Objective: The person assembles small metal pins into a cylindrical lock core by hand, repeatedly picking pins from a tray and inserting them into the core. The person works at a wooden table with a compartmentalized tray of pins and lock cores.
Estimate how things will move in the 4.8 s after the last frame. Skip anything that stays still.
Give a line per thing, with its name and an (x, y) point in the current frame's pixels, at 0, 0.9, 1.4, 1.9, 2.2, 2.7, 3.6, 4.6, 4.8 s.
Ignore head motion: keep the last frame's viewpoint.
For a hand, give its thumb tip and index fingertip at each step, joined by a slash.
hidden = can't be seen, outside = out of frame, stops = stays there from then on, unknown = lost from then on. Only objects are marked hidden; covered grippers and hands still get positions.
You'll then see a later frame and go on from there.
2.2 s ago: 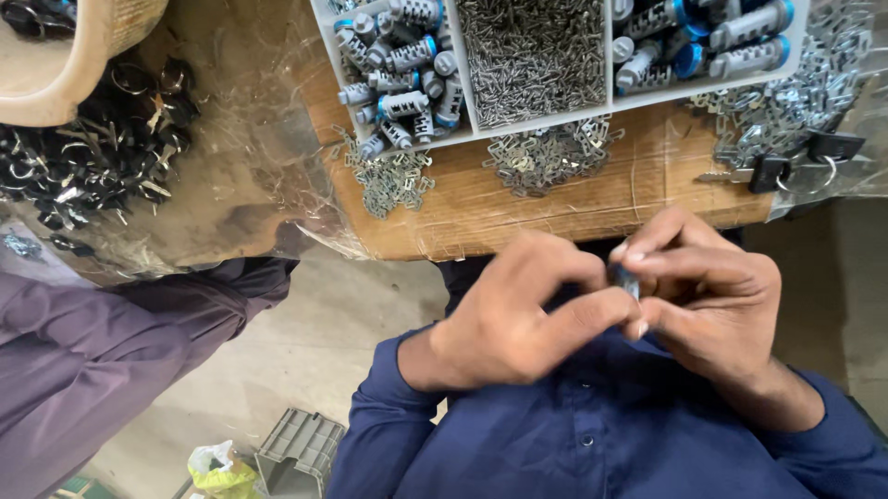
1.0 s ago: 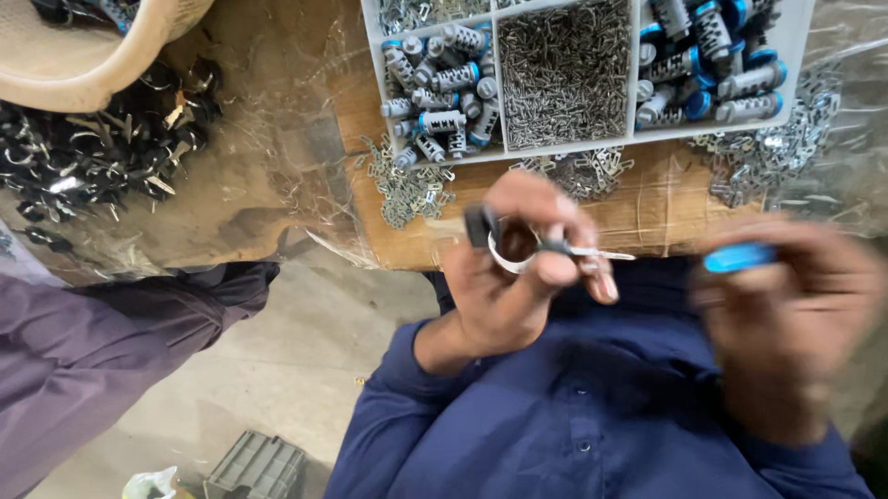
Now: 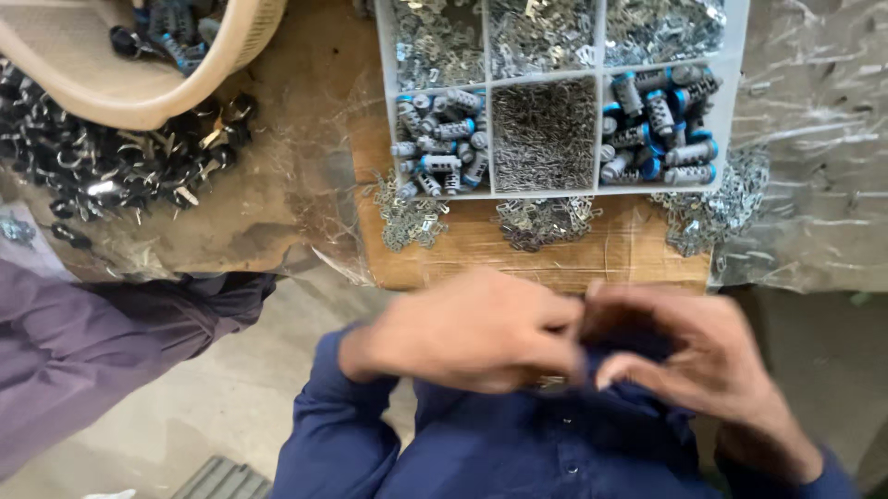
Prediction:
grey lock core with blue cap: hidden (740, 109) (648, 76) (620, 79) (622, 85) (614, 96) (606, 107) (640, 71) (640, 81)
left hand: (554, 392)/(586, 386) (570, 133)/(566, 118) (568, 111)/(563, 94) (585, 83)/(582, 55) (588, 84)/(586, 55) (579, 97)/(567, 78) (582, 104)/(564, 84) (571, 101)/(564, 74) (583, 87)/(580, 63)
right hand: (614, 351)/(621, 295) (759, 118)/(743, 85) (649, 103)/(663, 36) (607, 99)/(644, 53) (614, 109)/(651, 66) (609, 122)/(639, 84) (604, 128)/(624, 98) (634, 114)/(678, 56) (632, 120)/(680, 63)

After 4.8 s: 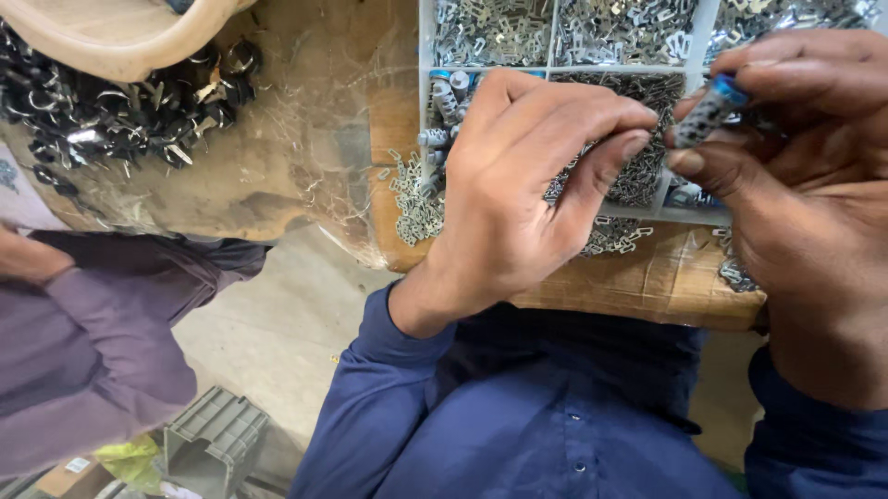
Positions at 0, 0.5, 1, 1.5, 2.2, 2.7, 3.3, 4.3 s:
grey lock core with blue cap: (708, 112) (691, 129) (684, 126) (685, 128) (704, 105) (689, 118) (684, 134) (696, 126)
left hand: (643, 134)/(645, 109) (647, 146)/(641, 126) (636, 144)/(622, 133) (638, 151)/(623, 137) (630, 156)/(634, 122) (652, 134)/(644, 121) (675, 140)/(666, 114) (656, 147)/(647, 140)
right hand: (688, 156)/(766, 101) (681, 161)/(738, 109) (672, 154)/(732, 103) (679, 150)/(729, 108) (686, 132)/(726, 75) (679, 155)/(740, 118) (673, 162)/(728, 123) (677, 154)/(729, 118)

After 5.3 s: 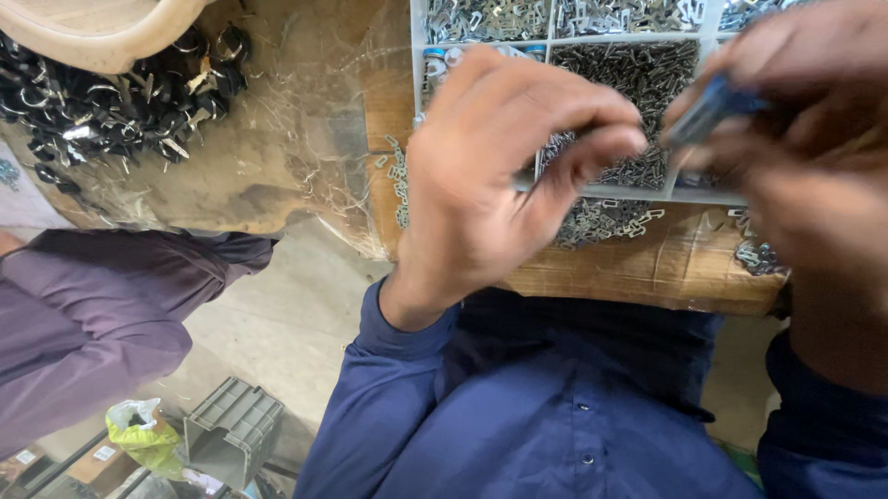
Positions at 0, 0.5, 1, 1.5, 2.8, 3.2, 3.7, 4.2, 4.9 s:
grey lock core with blue cap: (702, 112) (713, 95) (699, 123) outside outside (874, 276) (863, 379) (669, 370) (715, 380)
pair of black-headed keys on a ring: hidden hidden hidden hidden (841, 318) (804, 310) stops
left hand: (642, 153)/(625, 115) (646, 127)/(635, 116) (643, 152)/(631, 144) (760, 274)/(846, 273) (765, 324)/(800, 306) (626, 331)/(666, 320) (721, 345)/(756, 298) (642, 373)/(655, 378) (700, 337)/(722, 306)
right hand: (688, 140)/(724, 85) (691, 134)/(755, 85) (671, 144)/(728, 117) outside (880, 329)/outside (831, 289)/outside (813, 389)/outside (660, 389)/(687, 359) (697, 397)/(727, 368)

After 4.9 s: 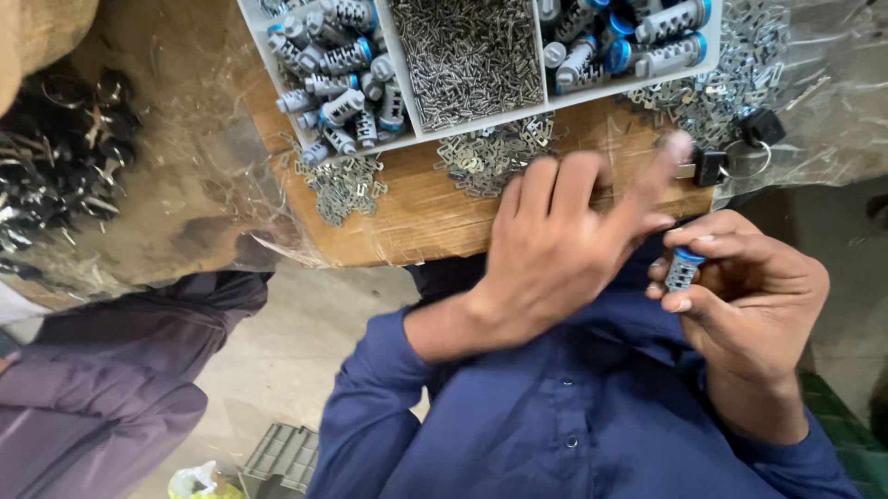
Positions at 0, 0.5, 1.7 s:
grey lock core with blue cap: (681, 272) (702, 275) (587, 262)
left hand: (644, 223)/(648, 175) (656, 209)/(665, 135) (544, 274)/(551, 265)
right hand: (666, 295)/(691, 255) (689, 291)/(720, 249) (587, 289)/(600, 244)

